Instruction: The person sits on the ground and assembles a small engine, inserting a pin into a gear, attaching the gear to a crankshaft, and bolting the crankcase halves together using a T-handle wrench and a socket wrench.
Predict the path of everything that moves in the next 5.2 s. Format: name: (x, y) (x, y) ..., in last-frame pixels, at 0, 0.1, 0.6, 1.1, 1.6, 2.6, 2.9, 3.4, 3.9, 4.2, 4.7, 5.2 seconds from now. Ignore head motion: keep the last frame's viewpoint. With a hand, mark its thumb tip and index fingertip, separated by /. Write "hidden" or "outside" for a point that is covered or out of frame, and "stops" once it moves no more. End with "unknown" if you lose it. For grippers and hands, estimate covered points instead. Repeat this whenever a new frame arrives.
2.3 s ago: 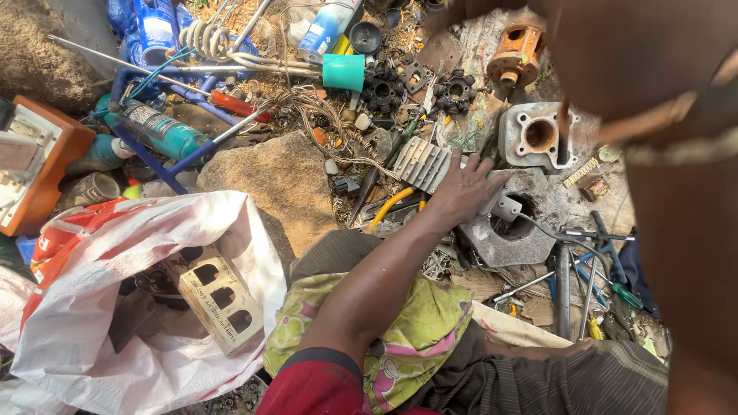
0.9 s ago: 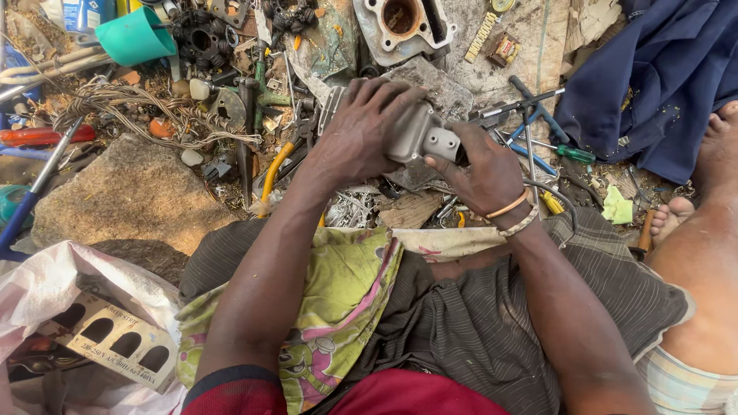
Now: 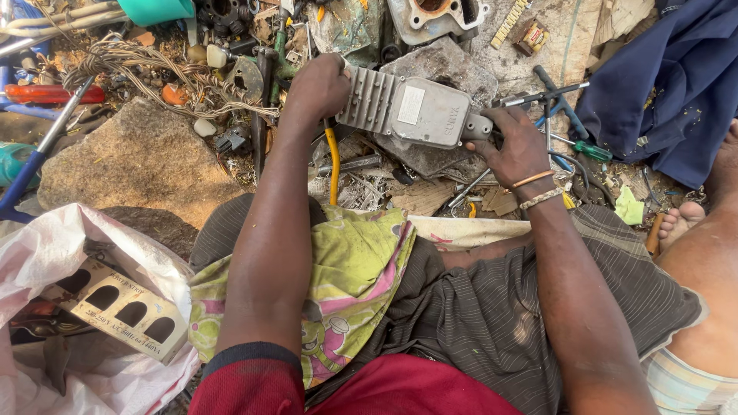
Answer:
grey finned metal lamp housing: (413, 110) (414, 111) (426, 93) (425, 97) (420, 102) stops
left hand: (338, 81)/(342, 82) (343, 72)/(345, 82) (358, 45)/(350, 67) (351, 51)/(343, 76) (348, 60)/(338, 71) (344, 71)/(336, 82) (340, 78)/(336, 88) (339, 84)/(336, 87) unknown
right hand: (469, 146)/(485, 115) (471, 143)/(486, 114) (499, 124)/(511, 97) (495, 125)/(508, 97) (485, 129)/(502, 101) (477, 131)/(495, 103) (477, 130)/(495, 102) (494, 135)/(528, 84) outside outside outside outside

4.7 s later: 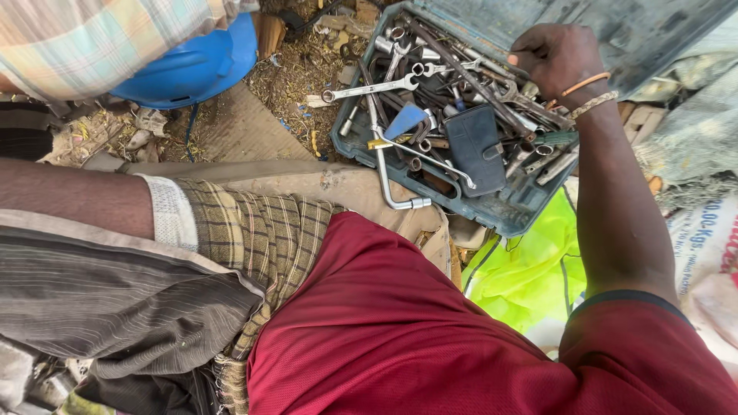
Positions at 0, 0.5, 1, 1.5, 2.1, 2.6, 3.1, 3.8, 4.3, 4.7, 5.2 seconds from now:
hex key set in blue holder: (405, 121) (405, 121) (412, 127) (241, 169) outside outside outside outside outside outside outside
left hand: (119, 326)/(101, 315) (123, 381)/(101, 369) (114, 396)/(86, 383) outside (241, 255)/(203, 242) (158, 165)/(128, 148) (149, 173)/(129, 145) outside outside outside/(9, 366) outside
right hand: (507, 62)/(513, 53) (426, 145)/(392, 116) (431, 146)/(400, 119) (260, 161)/(225, 145) outside outside outside outside outside outside outside

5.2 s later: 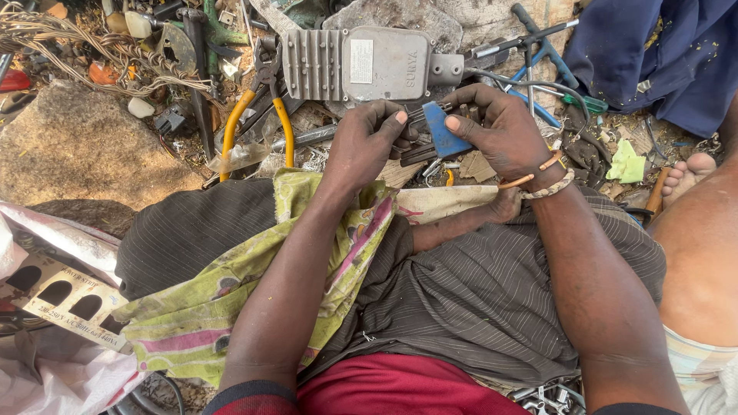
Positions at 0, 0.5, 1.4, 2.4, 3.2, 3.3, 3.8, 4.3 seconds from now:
hex key set in blue holder: (444, 129) (445, 129) (450, 127) (477, 135) (450, 158) stops
single thin hex key: hidden hidden hidden (432, 141) (416, 129) (423, 125) (434, 90) (432, 94)
left hand: (403, 116)/(408, 123) (407, 112)/(409, 113) (408, 110)/(408, 130) (417, 126)/(406, 142) (412, 104)/(416, 118) (418, 103)/(422, 118) (388, 65)/(386, 76) (395, 70)/(392, 82)
right hand: (446, 124)/(444, 105) (449, 120)/(445, 103) (460, 112)/(453, 101) (490, 110)/(483, 103) (455, 107)/(454, 87) (443, 121)/(440, 101) (445, 100)/(446, 89) (443, 105)/(442, 91)

